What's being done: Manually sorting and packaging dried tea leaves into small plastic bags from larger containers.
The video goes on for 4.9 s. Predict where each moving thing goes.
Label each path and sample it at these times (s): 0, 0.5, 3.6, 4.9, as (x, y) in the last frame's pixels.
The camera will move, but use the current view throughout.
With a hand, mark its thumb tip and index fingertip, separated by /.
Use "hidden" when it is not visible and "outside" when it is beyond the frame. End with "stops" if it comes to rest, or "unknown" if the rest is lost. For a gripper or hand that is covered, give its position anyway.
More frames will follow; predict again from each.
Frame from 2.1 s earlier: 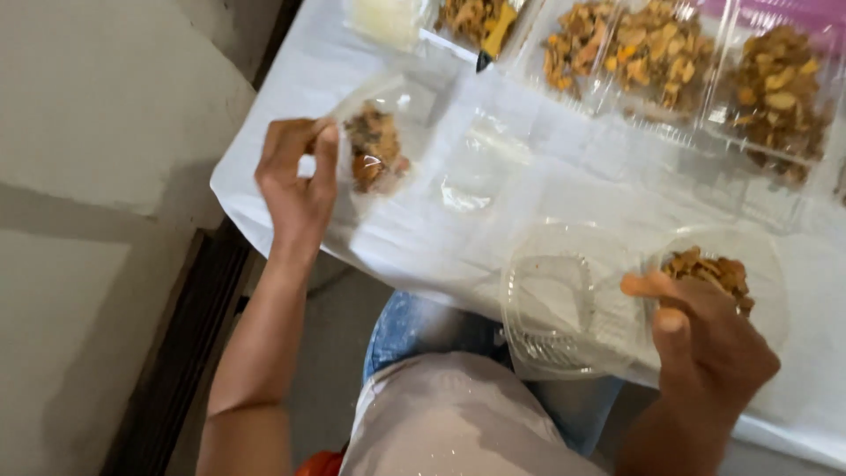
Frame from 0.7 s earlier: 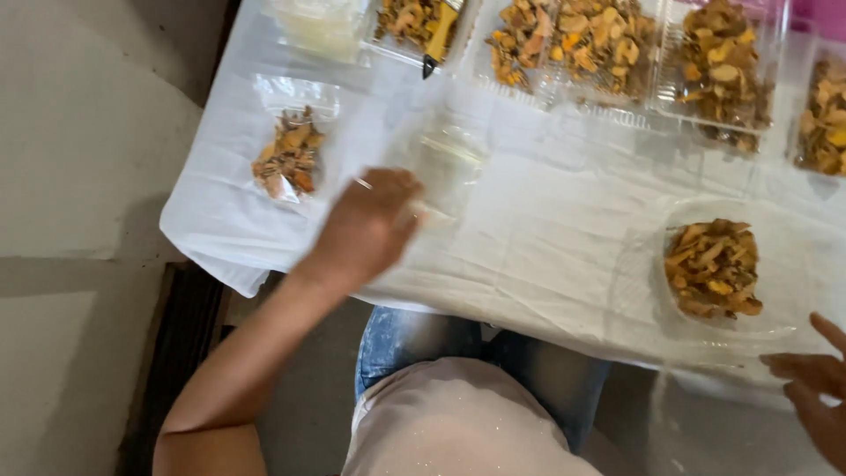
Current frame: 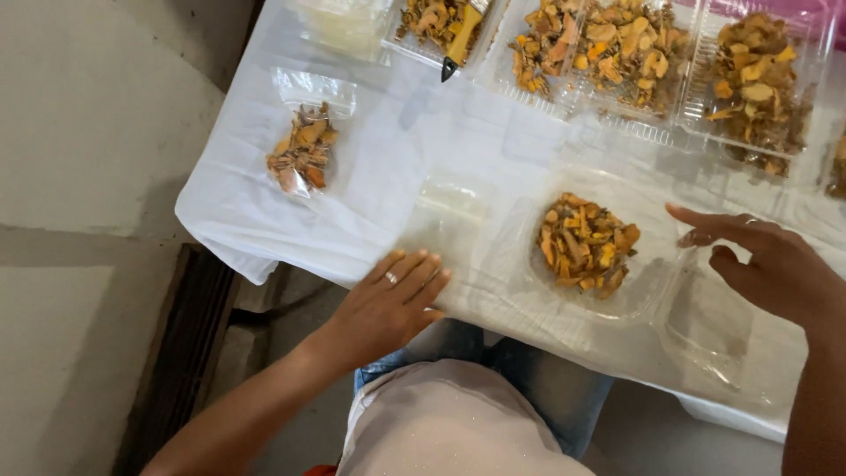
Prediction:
empty clear zip bag: (443, 227) (434, 166) (413, 152) (413, 152)
small clear zip bag: hidden hidden (344, 8) (486, 195)
left hand: (445, 311)/(447, 276) (429, 230)/(431, 204) outside/(317, 5) (439, 150)/(459, 145)
right hand: (722, 254)/(672, 207) (732, 271)/(719, 223) unknown

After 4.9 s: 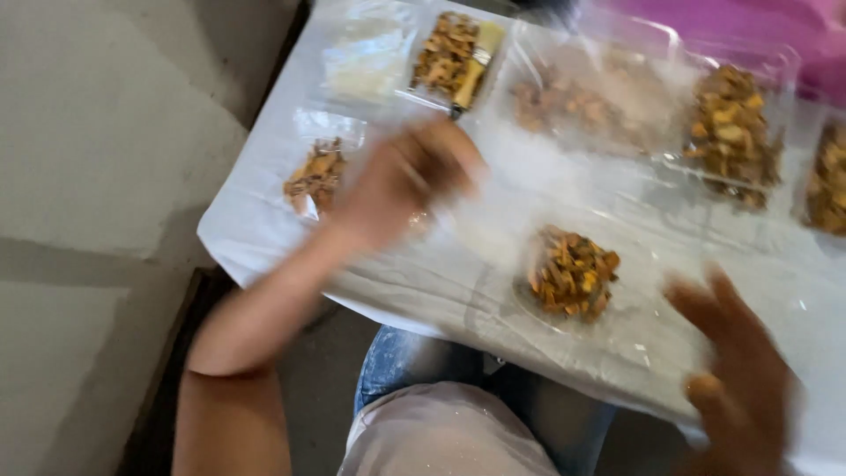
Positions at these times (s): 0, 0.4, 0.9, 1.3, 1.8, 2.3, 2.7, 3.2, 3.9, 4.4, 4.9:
small clear zip bag: (482, 218) (663, 301) (653, 334) (653, 400) (627, 357) (695, 367) (686, 313) (661, 307) (647, 300) (627, 286) (621, 280)
bunch of dried orange-brown pieces: (572, 272) (572, 272) (572, 272) (572, 272) (572, 272) (572, 272) (572, 272) (587, 264) (619, 267) (597, 269) (606, 271)
left hand: (441, 178)/(458, 173) (602, 312)/(610, 270) (615, 306)/(628, 315) (608, 402)/(615, 408) (548, 369)/(627, 402) (589, 366)/(643, 352) (530, 286)/(580, 250) (538, 267)/(548, 266) (591, 291)/(614, 271) (605, 276)/(589, 288) (603, 246)/(615, 227)
right hand: (704, 381)/(713, 283) (648, 305)/(629, 304) (620, 318)/(623, 333) outside/(671, 287) (578, 408)/(646, 289) (659, 394)/(698, 319) (655, 356)/(700, 270) (628, 348)/(661, 261) (615, 350)/(651, 252) (589, 338)/(638, 245) (578, 325)/(637, 234)

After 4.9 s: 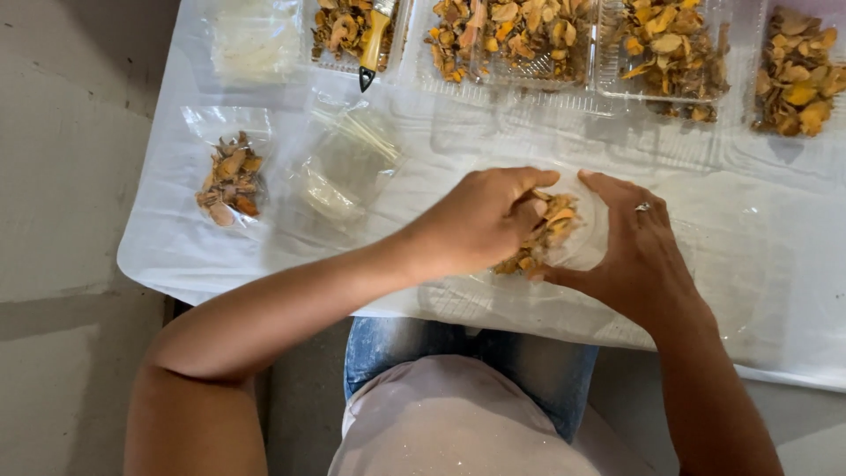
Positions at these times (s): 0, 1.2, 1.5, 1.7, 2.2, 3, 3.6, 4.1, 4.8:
small clear zip bag: (574, 230) (609, 244) (608, 251) (600, 251) (617, 276) (640, 256) (622, 249) (609, 246) (600, 252)
bunch of dried orange-brown pieces: (545, 231) (546, 239) (546, 239) (546, 239) (541, 241) (536, 243) (542, 238) (578, 234) (572, 252)
left hand: (542, 203)/(556, 177) (578, 334)/(608, 251) (561, 332)/(575, 276) (561, 305)/(591, 274) (593, 286)/(608, 240) (520, 245)/(535, 209) (530, 236)/(548, 217) (596, 251)/(600, 211) (560, 256)/(602, 240)
right hand: (538, 285)/(583, 178) (561, 304)/(622, 191) (562, 310)/(624, 196) (560, 315)/(613, 197) (588, 354)/(610, 212) (596, 315)/(645, 200) (587, 312)/(633, 197) (561, 301)/(624, 192) (558, 308)/(618, 193)

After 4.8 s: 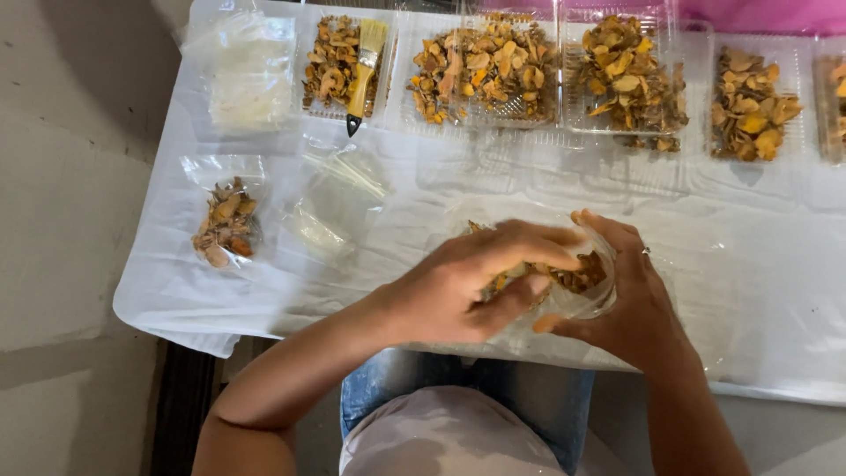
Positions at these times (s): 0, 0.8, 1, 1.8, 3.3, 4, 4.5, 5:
small clear zip bag: (579, 272) (600, 281) (633, 273) (600, 276) (601, 288) (579, 277) (578, 279) (643, 269)
bunch of dried orange-brown pieces: (549, 274) (520, 267) (520, 267) (528, 267) (617, 295) (573, 278) (586, 282) (650, 274)
left hand: (536, 279)/(570, 262) (550, 334)/(573, 280) (483, 290)/(500, 230) (482, 263)/(503, 261) (571, 276)/(626, 265) (579, 287)/(568, 259) (576, 286)/(566, 242) (522, 296)/(538, 259)
right hand: (544, 329)/(591, 216) (552, 325)/(608, 235) (583, 313)/(650, 222) (564, 322)/(609, 227) (551, 296)/(593, 212) (537, 326)/(598, 229) (545, 315)/(600, 222) (591, 294)/(696, 199)

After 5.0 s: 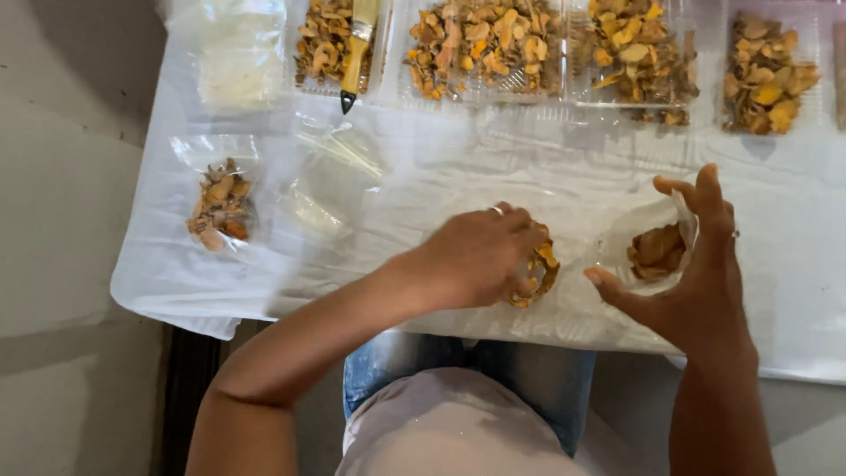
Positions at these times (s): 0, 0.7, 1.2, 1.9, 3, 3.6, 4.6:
small clear zip bag: (648, 247) (615, 239) (606, 244) (594, 242) (620, 252) (645, 239) (633, 239)
bunch of dried orange-brown pieces: (656, 251) (622, 246) (615, 252) (598, 249) (624, 256) (648, 243) (637, 243)
left hand: (523, 277)/(540, 239) (480, 284)/(539, 262) (494, 276)/(505, 277) (564, 223)/(541, 238) (610, 336)/(616, 242) (552, 300)/(533, 245) (547, 273)/(544, 269)
right hand: (594, 273)/(706, 172) (572, 270)/(658, 171) (563, 277)/(636, 181) (538, 265)/(649, 177) (560, 286)/(711, 192) (576, 263)/(736, 177) (573, 265)/(709, 178)

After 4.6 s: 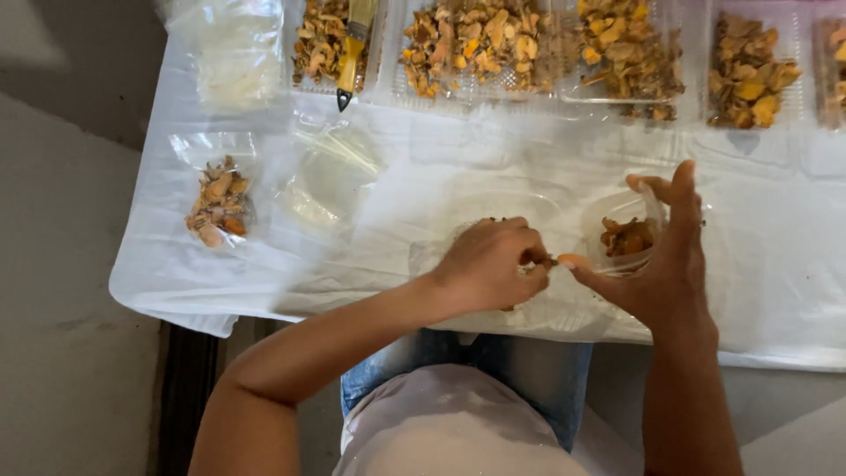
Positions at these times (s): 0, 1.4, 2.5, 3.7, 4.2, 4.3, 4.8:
small clear zip bag: (624, 233) (613, 236) (610, 237) (606, 243) (600, 246) (601, 243) (615, 232)
bunch of dried orange-brown pieces: (628, 237) (613, 239) (613, 242) (603, 246) (598, 254) (599, 251) (617, 241)
left hand: (541, 269)/(539, 265) (478, 292)/(495, 298) (462, 282)/(484, 276) (570, 247)/(588, 256) (596, 338)/(603, 243) (595, 336)/(599, 250) (475, 225)/(467, 230)
right hand: (567, 260)/(694, 170) (557, 265)/(674, 176) (559, 269)/(661, 172) (551, 248)/(658, 185) (550, 255)/(693, 209) (550, 252)/(701, 205) (567, 239)/(692, 181)

